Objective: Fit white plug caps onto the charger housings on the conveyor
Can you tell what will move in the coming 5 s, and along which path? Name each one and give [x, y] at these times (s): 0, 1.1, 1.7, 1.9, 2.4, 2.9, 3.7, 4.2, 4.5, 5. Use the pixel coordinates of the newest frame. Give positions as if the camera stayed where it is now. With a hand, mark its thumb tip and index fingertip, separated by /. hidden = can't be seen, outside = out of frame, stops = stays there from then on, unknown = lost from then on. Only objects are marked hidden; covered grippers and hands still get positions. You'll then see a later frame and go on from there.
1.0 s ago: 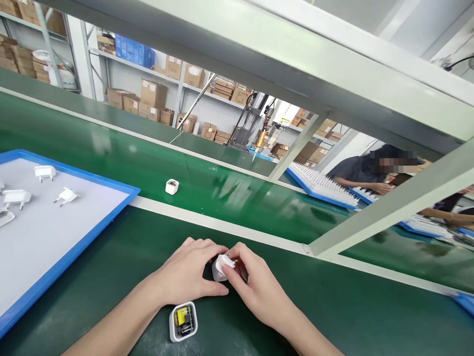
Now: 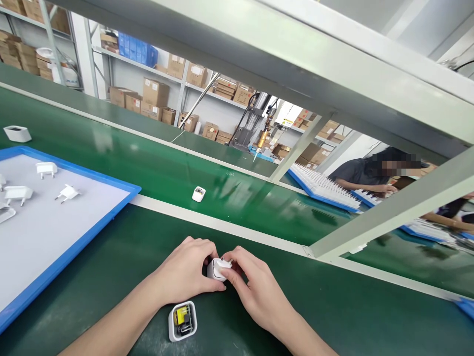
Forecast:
white charger housing: [216, 270] [205, 267] [203, 234] [204, 228] [211, 231] [226, 253] [223, 257] [220, 258] [217, 261] [222, 204]
white plug cap: [222, 266] [212, 263] [211, 231] [212, 227] [218, 231] [230, 242] [231, 253] [227, 254] [225, 254] [231, 201]
white charger housing: [199, 194] [199, 194] [199, 194] [247, 205] [233, 232] [218, 294] stops
left hand: [223, 287]/[213, 269] [217, 267]/[215, 259] [211, 237]/[216, 223] [208, 236]/[214, 224] [210, 235]/[210, 225] [221, 249]/[217, 237] [222, 264]/[224, 250] [221, 267]/[222, 253] [219, 260]/[225, 247] [201, 215]/[204, 210]
right hand: [225, 266]/[223, 270] [215, 252]/[216, 257] [243, 205]/[244, 196] [242, 208]/[245, 202] [224, 238]/[231, 232] [231, 245]/[227, 232] [223, 249]/[220, 247] [217, 255]/[212, 255] [216, 247]/[213, 245] [234, 192]/[233, 197]

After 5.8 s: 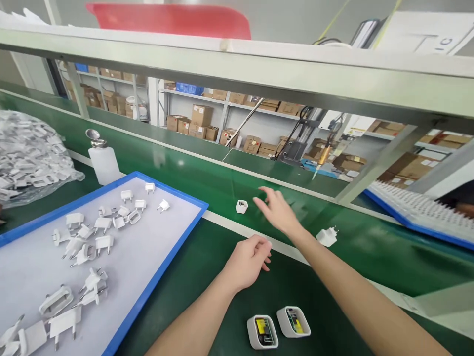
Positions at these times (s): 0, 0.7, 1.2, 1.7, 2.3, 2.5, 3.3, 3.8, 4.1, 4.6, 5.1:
white charger housing: [325, 238] [335, 250] [342, 257] [267, 248] [272, 254] [273, 251] [262, 253] [262, 257] [264, 258] stops
white plug cap: [331, 234] [345, 247] [354, 256] [275, 243] [286, 244] [296, 245] [274, 250] [269, 254] [269, 255] stops
white charger housing: [241, 207] [278, 297] [271, 290] stops
left hand: [272, 243]/[275, 251] [282, 269]/[275, 259] [280, 260]/[277, 255] [271, 254]/[271, 241] [272, 256]/[270, 250] [271, 256]/[269, 245] [267, 262]/[258, 249] [262, 261]/[257, 256] [263, 261]/[257, 256] [262, 265]/[258, 258] [261, 266]/[257, 258]
right hand: [260, 201]/[263, 194] [330, 242]/[327, 232] [334, 244]/[331, 249] [267, 244]/[261, 241] [269, 246]/[271, 242] [277, 245]/[275, 240] [266, 246]/[264, 252] [264, 251]/[265, 260] [267, 253]/[265, 260] [268, 256]/[270, 266] [266, 258]/[268, 267]

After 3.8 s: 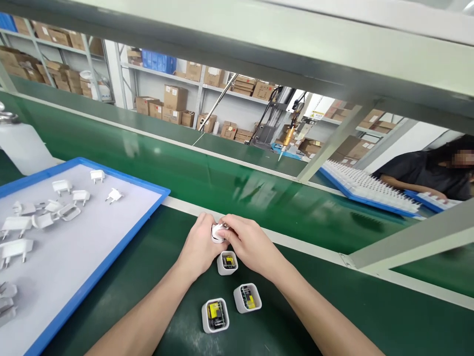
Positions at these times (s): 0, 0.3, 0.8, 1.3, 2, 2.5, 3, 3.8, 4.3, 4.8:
white charger housing: [217, 234] [218, 236] [220, 238] [220, 239] [225, 238] [256, 207] [325, 239] stops
white plug cap: [219, 230] [219, 232] [221, 234] [223, 235] [232, 234] [265, 203] [332, 236] stops
white plug cap: [113, 196] [113, 196] [113, 196] [113, 196] [113, 196] [113, 196] [113, 196] [251, 241] [243, 248] [229, 258]
left hand: [223, 238]/[216, 235] [223, 238]/[216, 234] [223, 242]/[216, 236] [222, 243]/[216, 236] [233, 246]/[221, 231] [230, 236]/[221, 218] [174, 196]/[174, 189] [274, 271]/[272, 240] [236, 279]/[236, 266] [229, 276]/[229, 266]
right hand: [222, 228]/[223, 237] [225, 229]/[222, 237] [224, 232]/[226, 242] [224, 235]/[225, 243] [224, 237]/[224, 235] [261, 205]/[259, 206] [300, 195]/[303, 200] [266, 260]/[252, 248] [251, 258]/[247, 254] [231, 260]/[233, 263]

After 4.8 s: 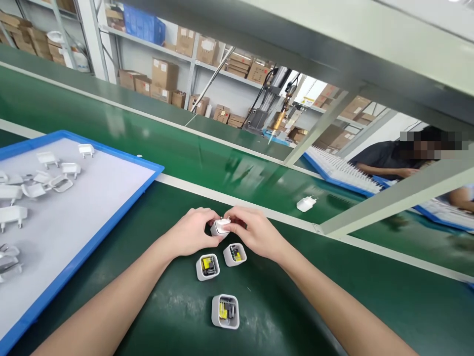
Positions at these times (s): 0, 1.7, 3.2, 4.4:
white charger housing: [235, 254] [235, 254] [241, 254] [234, 241]
white charger housing: [218, 230] hidden [317, 211] hidden
white plug cap: [222, 224] hidden [323, 208] hidden
white plug cap: hidden hidden [243, 223] [244, 235]
left hand: [223, 236]/[223, 229] [71, 223]/[78, 206] [235, 260]/[243, 244] [239, 251]/[224, 239]

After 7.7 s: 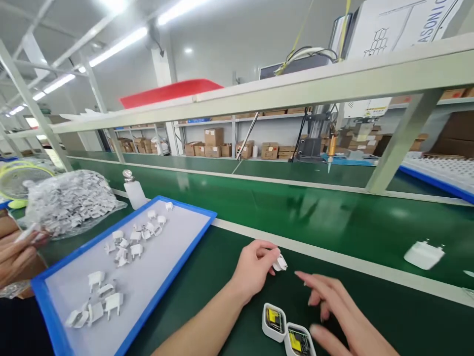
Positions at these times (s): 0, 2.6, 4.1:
white charger housing: [274, 321] [270, 277] [296, 312]
white plug cap: [280, 262] [277, 278] [300, 280]
left hand: [282, 246]/[278, 249] [287, 302]/[276, 292] [292, 323]/[285, 318]

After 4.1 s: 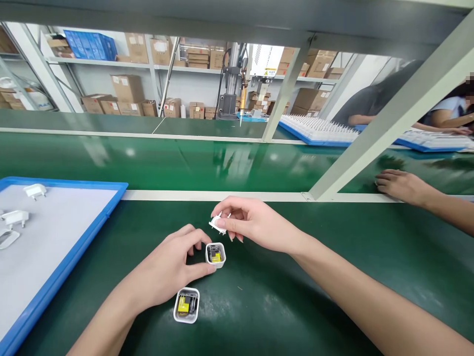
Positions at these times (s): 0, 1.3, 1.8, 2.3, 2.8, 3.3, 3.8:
white charger housing: [216, 255] [207, 247] [205, 248] [206, 248] [205, 246] [218, 207] [248, 175]
white plug cap: [218, 223] [216, 215] [211, 241] [208, 241] [207, 240] [224, 199] [252, 169]
left hand: [214, 263]/[209, 260] [214, 254]/[215, 243] [217, 254]/[211, 250] [219, 253]/[208, 250] [219, 253]/[206, 252] [217, 238]/[205, 215] outside/[18, 287]
right hand: [213, 221]/[213, 220] [217, 214]/[216, 205] [212, 239]/[206, 244] [211, 235]/[205, 241] [211, 235]/[205, 245] [225, 194]/[222, 193] [251, 172]/[252, 163]

